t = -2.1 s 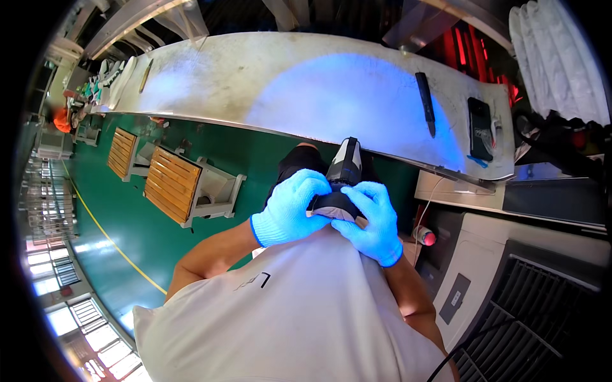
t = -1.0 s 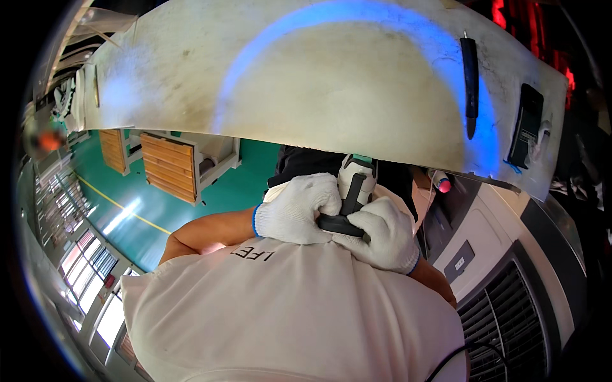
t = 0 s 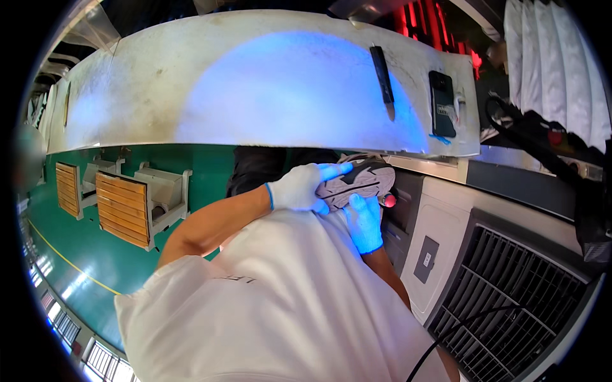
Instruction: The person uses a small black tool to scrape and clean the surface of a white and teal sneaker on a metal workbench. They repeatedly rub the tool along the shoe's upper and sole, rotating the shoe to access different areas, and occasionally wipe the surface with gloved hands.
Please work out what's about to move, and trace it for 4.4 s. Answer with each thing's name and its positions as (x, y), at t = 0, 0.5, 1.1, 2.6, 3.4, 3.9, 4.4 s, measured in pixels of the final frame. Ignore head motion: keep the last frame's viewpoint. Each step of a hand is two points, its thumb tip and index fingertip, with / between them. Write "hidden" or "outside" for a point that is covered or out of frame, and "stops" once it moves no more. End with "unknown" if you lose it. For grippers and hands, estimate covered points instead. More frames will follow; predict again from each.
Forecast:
white and teal sneaker with black sole: (354, 181) (371, 206) (314, 134) (334, 145) (226, 139) (210, 135) (204, 117)
black-handled scraper knife: (383, 81) (383, 81) (383, 81) (383, 81) (383, 81) (377, 71) (272, 66)
left hand: (327, 212)/(347, 165) (324, 257)/(346, 250) (322, 197)/(293, 107) (333, 204)/(333, 132) (246, 201)/(154, 117) (222, 185)/(162, 105) (214, 176)/(173, 77)
right hand: (353, 198)/(355, 175) (341, 248)/(348, 216) (316, 150)/(341, 100) (320, 218)/(348, 118) (342, 149)/(376, 91) (370, 79)/(386, 59) (295, 4)/(279, 18)

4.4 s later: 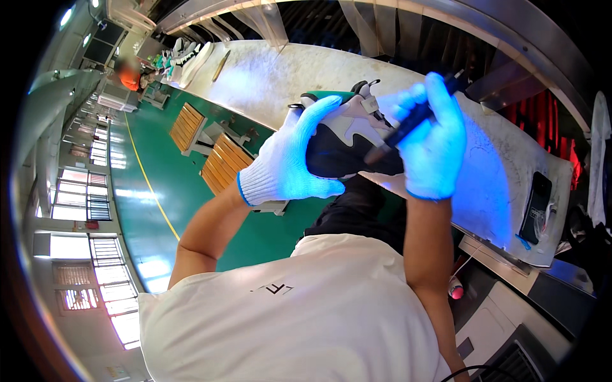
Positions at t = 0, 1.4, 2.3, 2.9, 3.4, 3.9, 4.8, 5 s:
white and teal sneaker with black sole: (349, 138) (337, 139) (343, 131) (360, 129) (421, 150) (430, 161) stops
black-handled scraper knife: (411, 122) (395, 121) (392, 115) (468, 185) (485, 162) (477, 168) (483, 159) (477, 154)
left hand: (335, 185)/(337, 98) (341, 186)/(323, 112) (333, 151)/(328, 114) (353, 155)/(360, 104) (359, 155)/(379, 127) (409, 188)/(443, 117) (419, 190)/(450, 124) (427, 187)/(452, 124)
right hand: (437, 79)/(424, 86) (403, 82)/(400, 106) (391, 69)/(396, 92) (482, 153)/(481, 163) (466, 135)/(463, 130) (454, 142)/(458, 141) (526, 134)/(497, 133) (514, 135)/(476, 140)

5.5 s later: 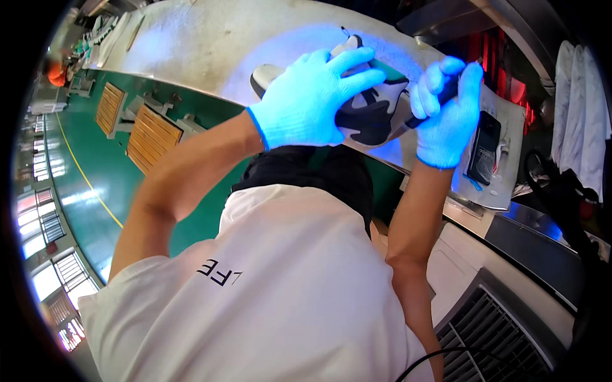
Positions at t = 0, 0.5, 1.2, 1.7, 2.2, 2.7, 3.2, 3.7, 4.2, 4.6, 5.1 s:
white and teal sneaker with black sole: (359, 103) (354, 108) (325, 106) (335, 105) (351, 94) (355, 93) (348, 102) (343, 116) (338, 110) (341, 95) (326, 115)
black-handled scraper knife: (435, 103) hidden hidden hidden (406, 139) (418, 100) (390, 137) (396, 136) (403, 123) (394, 97) (385, 109)
left hand: (340, 123)/(385, 78) (335, 139)/(376, 95) (295, 131)/(306, 64) (322, 131)/(322, 67) (334, 123)/(321, 64) (343, 123)/(328, 59) (337, 143)/(324, 71) (313, 143)/(316, 87) (301, 125)/(307, 88) (322, 126)/(323, 82) (294, 131)/(292, 116)
right hand: (482, 70)/(450, 64) (346, 138)/(392, 96) (353, 131)/(380, 108) (348, 134)/(378, 110) (444, 103)/(429, 110) (437, 64)/(422, 78) (410, 101)/(397, 107) (404, 101)/(388, 105) (398, 96)/(382, 100) (372, 70)/(365, 81) (352, 95)/(347, 103)

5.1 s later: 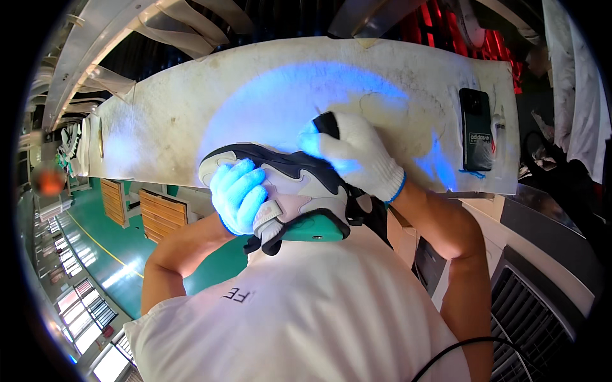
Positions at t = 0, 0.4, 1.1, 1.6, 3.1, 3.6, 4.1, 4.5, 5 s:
white and teal sneaker with black sole: (285, 191) (281, 194) (286, 191) (307, 106) hidden hidden hidden hidden hidden
black-handled scraper knife: (342, 158) (347, 162) (328, 132) (382, 164) (408, 146) stops
left hand: (271, 198)/(262, 188) (274, 200)/(264, 190) (284, 192)/(267, 172) (292, 131)/(276, 58) (238, 142)/(215, 116) (238, 141)/(221, 123) (242, 143)/(226, 127) (239, 139)/(224, 126) (309, 132)/(272, 80)
right hand: (308, 145)/(309, 150) (311, 128)/(306, 140) (286, 102)/(294, 92) (356, 141)/(366, 134) unknown

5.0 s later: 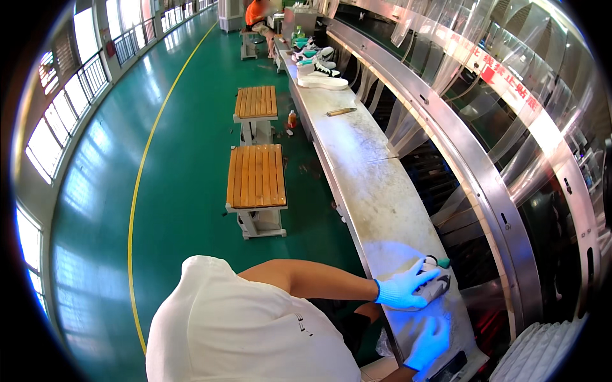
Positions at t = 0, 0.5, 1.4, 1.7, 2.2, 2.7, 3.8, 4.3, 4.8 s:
white sneaker upper on teal last: (428, 279) (441, 294) (431, 308) (431, 308) (413, 297) (395, 295) (419, 331) stops
black shoe sole: hidden hidden (532, 315) (438, 331) (418, 321) (404, 325) (393, 354) stops
left hand: (423, 304)/(435, 272) (423, 312)/(445, 307) (484, 339)/(500, 341) (396, 350)/(423, 343) (398, 314)/(418, 275) (357, 319)/(378, 316) (385, 360)/(391, 344) (394, 360)/(386, 344) (389, 357)/(402, 338)
right hand: (434, 321)/(441, 319) (429, 330)/(439, 323) (437, 337)/(445, 332) (419, 351)/(438, 342) (370, 334)/(383, 331) (365, 343)/(394, 341) (385, 357)/(407, 358) (391, 357)/(403, 363) (384, 351)/(422, 356)

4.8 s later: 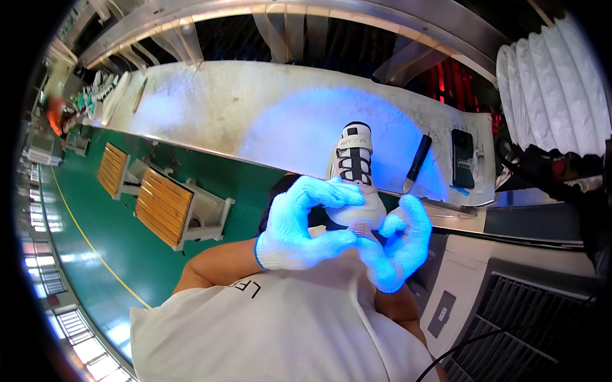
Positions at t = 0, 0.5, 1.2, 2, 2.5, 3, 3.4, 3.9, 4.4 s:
white sneaker upper on teal last: (354, 174) (353, 176) (352, 165) (343, 159) (329, 147) (327, 136) (320, 131) (308, 135) (316, 129)
black shoe sole: (358, 229) (354, 234) (337, 210) (332, 197) (319, 185) (318, 169) (315, 163) (298, 163) (294, 157)
left hand: (354, 240)/(343, 207) (340, 231)/(346, 201) (330, 223)/(333, 188) (320, 200)/(323, 166) (312, 198)/(308, 156) (302, 171)/(299, 133) (291, 164)/(294, 126) (285, 164)/(289, 125) (315, 153)/(289, 124)
right hand: (351, 230)/(400, 194) (324, 232)/(374, 180) (307, 210)/(350, 176) (309, 207)/(351, 172) (293, 193)/(333, 154) (300, 182)/(340, 143) (301, 177)/(336, 139) (285, 173)/(316, 133) (286, 170)/(319, 128)

